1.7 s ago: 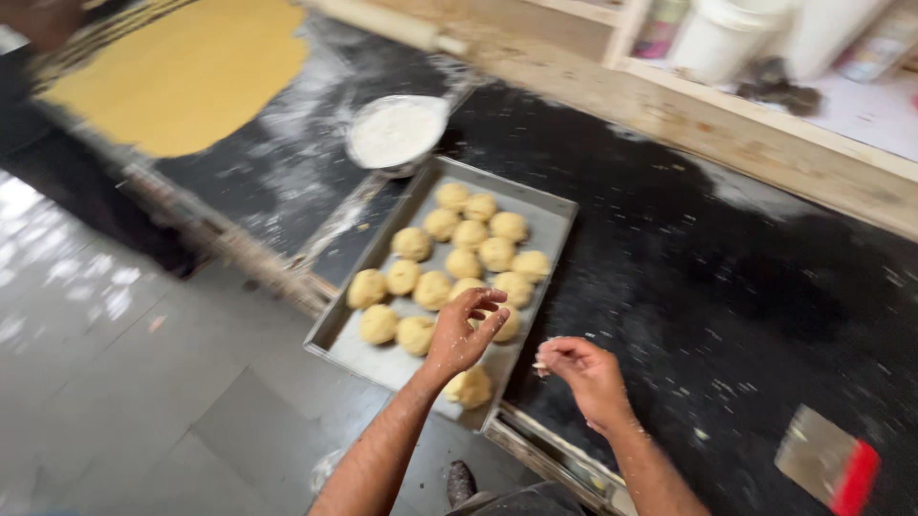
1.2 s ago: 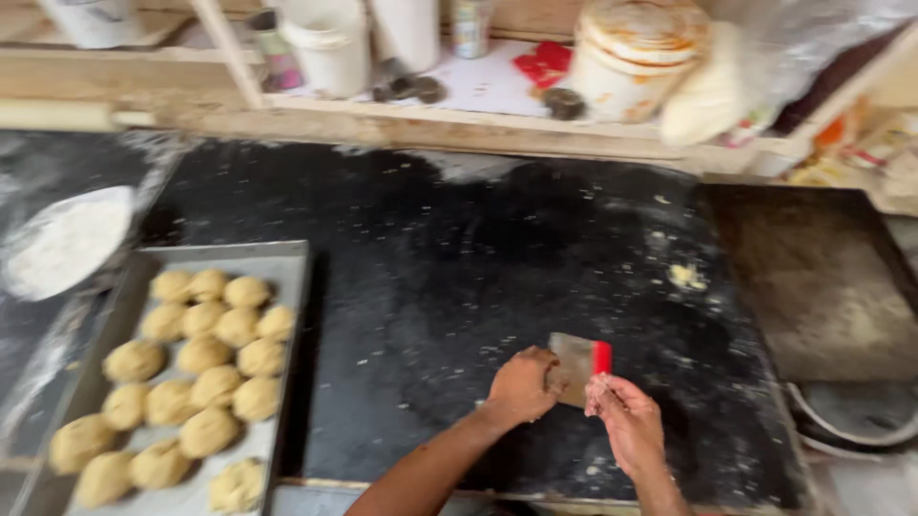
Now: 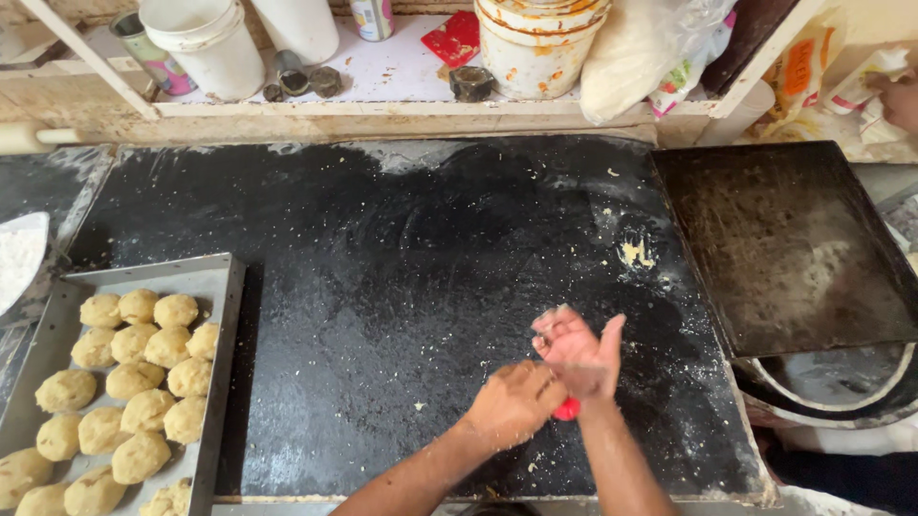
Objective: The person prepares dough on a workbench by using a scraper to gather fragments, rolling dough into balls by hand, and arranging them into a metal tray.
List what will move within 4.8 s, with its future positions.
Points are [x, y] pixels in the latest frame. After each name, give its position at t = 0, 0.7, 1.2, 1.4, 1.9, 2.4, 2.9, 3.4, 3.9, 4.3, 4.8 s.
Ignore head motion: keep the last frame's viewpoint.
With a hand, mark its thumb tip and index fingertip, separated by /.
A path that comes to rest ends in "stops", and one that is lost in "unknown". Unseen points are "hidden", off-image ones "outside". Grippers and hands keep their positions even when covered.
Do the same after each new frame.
metal dough scraper with red handle: [572, 390] [596, 322] [676, 354] [705, 339] [664, 242] [625, 189] [568, 271] [543, 313] [541, 326] [548, 354] [559, 312]
small clump of dough scraps: [634, 254] [634, 254] [634, 254] [634, 254] [633, 250] [606, 215] [555, 312] [523, 349] [518, 360] [524, 375] [545, 333]
left hand: [550, 402]/[551, 394] [579, 350]/[578, 333] [563, 335]/[563, 322] [542, 327]/[540, 304] [542, 334]/[533, 298] [543, 341]/[530, 299] [525, 315]/[514, 281] [478, 291]/[501, 283] [492, 308]/[512, 294] [457, 328]/[478, 303] [458, 331]/[467, 295]
right hand: [625, 315]/[558, 314] [616, 377]/[596, 351] [673, 364]/[686, 353] [705, 342]/[718, 341] [661, 243]/[691, 246] [617, 204]/[645, 184] [565, 294]/[587, 267] [542, 322]/[541, 309] [551, 327]/[554, 318] [556, 355]/[580, 351] [561, 317]/[589, 303]

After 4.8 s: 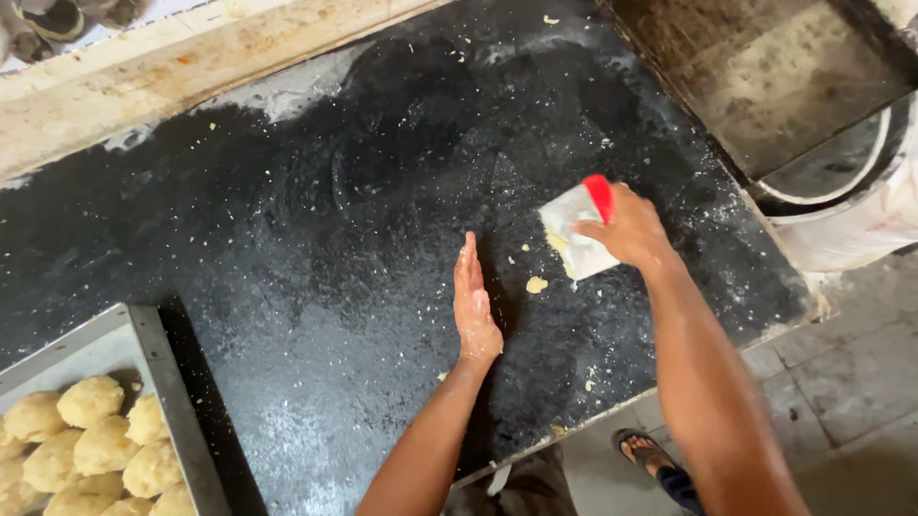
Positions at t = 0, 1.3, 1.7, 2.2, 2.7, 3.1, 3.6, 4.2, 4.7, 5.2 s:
metal dough scraper with red handle: [579, 226] [521, 322] [512, 327] [340, 422] outside outside outside outside [643, 353] [499, 345]
small clump of dough scraps: [555, 249] [479, 349] [460, 368] outside outside hidden hidden hidden hidden hidden
left hand: [479, 294]/[466, 245] [479, 426]/[466, 288] [445, 451]/[417, 332] outside/[271, 431] outside outside outside outside outside outside
right hand: [574, 228]/[598, 201] [518, 317]/[516, 307] [514, 321]/[509, 306] [326, 419]/[324, 392] outside outside outside outside [647, 344]/[658, 350] [494, 346]/[509, 312]

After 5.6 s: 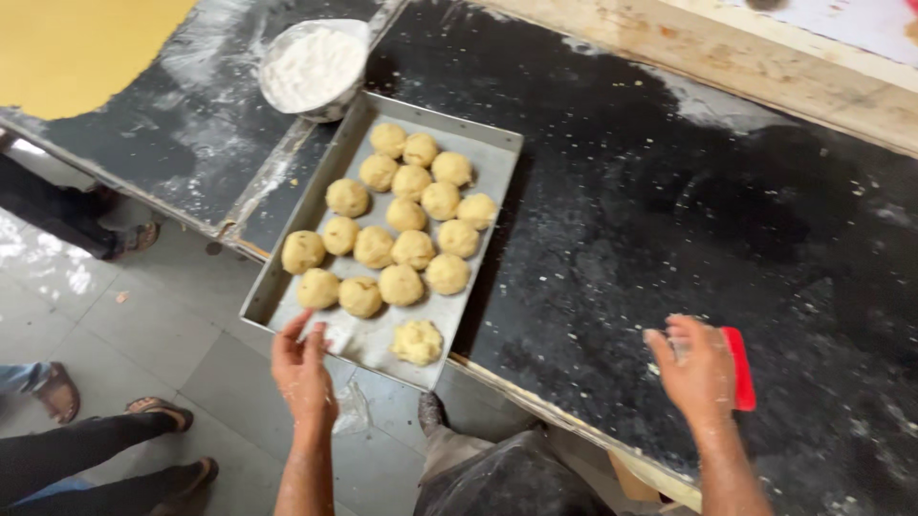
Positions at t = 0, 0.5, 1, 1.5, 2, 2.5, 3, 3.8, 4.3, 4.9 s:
metal tray of yellow dough balls: [390, 234] [399, 242] [398, 246] [405, 289] [284, 446] outside outside hidden hidden hidden
left hand: [319, 328]/[306, 314] [274, 308]/[285, 311] [283, 359]/[293, 352] [316, 456]/[331, 414] outside outside outside outside unknown
right hand: [649, 336]/[671, 320] [441, 400]/[450, 400] [449, 380]/[449, 366] [526, 406]/[518, 366] [470, 423]/[439, 398] outside outside unknown

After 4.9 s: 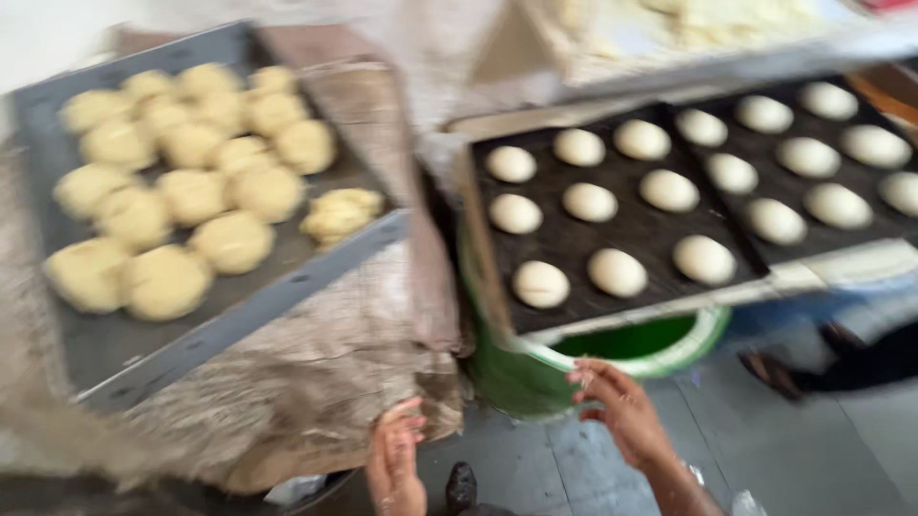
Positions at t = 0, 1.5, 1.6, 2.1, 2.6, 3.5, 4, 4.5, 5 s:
right hand: [588, 378]/[577, 368] outside outside outside outside outside outside outside outside

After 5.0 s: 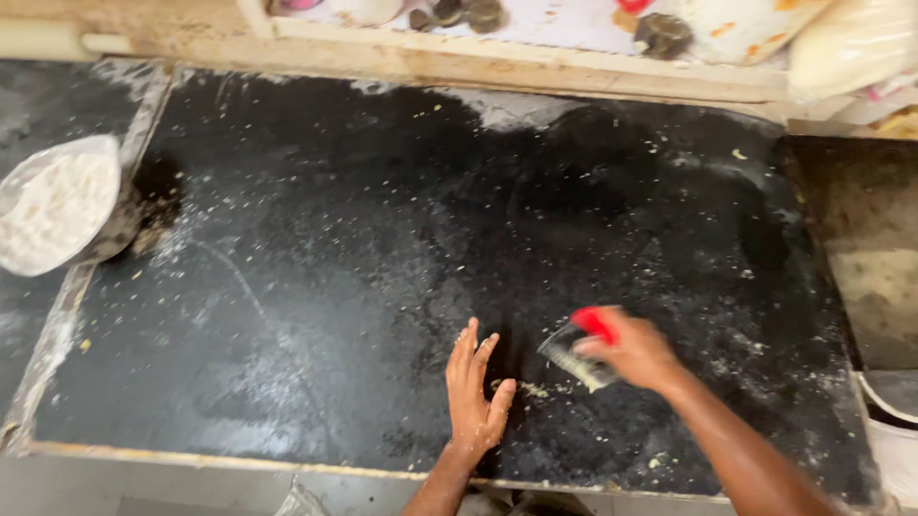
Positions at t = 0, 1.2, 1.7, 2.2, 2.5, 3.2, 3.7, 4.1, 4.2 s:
metal dough scraper with red handle: [582, 348] [450, 126] [528, 305] [747, 384] [659, 380] [572, 329] [787, 459] [675, 316] [706, 295]
left hand: [509, 378]/[488, 336] [508, 343]/[507, 318] [539, 354]/[495, 296] [537, 359]/[499, 306] [548, 356]/[514, 301] [544, 355]/[516, 303] [543, 351]/[516, 300] [539, 351]/[504, 302] [540, 353]/[504, 303]
right hand: [595, 351]/[599, 321] [445, 136]/[435, 77] [535, 322]/[520, 285] [736, 379]/[774, 371] [674, 379]/[709, 373] [576, 326]/[608, 298] [775, 446]/[796, 444] [678, 311]/[701, 296] [701, 293]/[725, 284]

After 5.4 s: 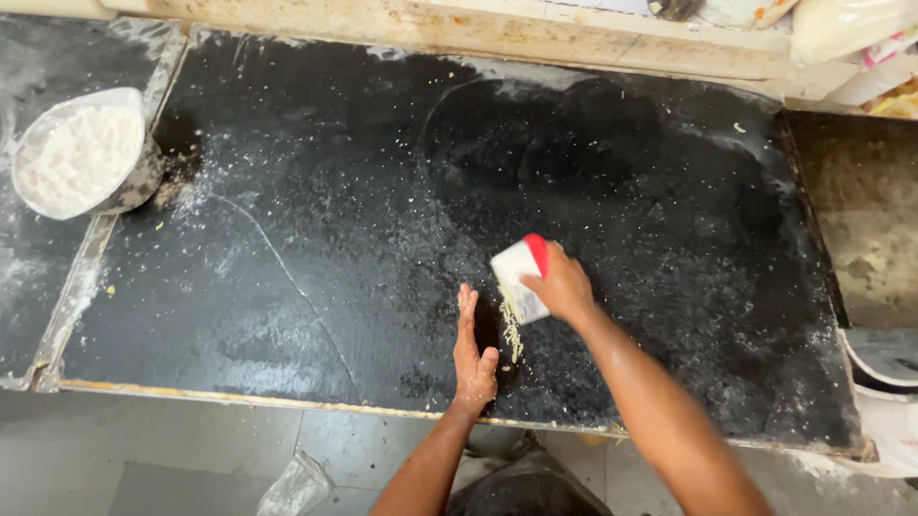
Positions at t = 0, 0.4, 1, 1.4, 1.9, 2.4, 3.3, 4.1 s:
metal dough scraper with red handle: [524, 278] [543, 345] [516, 348] [548, 368] [599, 352] [597, 379] [738, 463] outside
pile of floury dough crumbs: [511, 327] [513, 349] [493, 345] [524, 374] [574, 335] [574, 360] [699, 444] outside
left hand: [493, 348]/[472, 292] [494, 344]/[474, 293] [458, 335]/[458, 280] [509, 446]/[511, 306] [519, 448]/[533, 328] [560, 332]/[603, 312] [683, 404]/[696, 439] outside
right hand: [524, 283]/[542, 253] [540, 347]/[558, 316] [510, 345]/[519, 333] [550, 361]/[545, 347] [609, 352]/[604, 325] [612, 373]/[612, 346] [754, 470]/[762, 467] outside

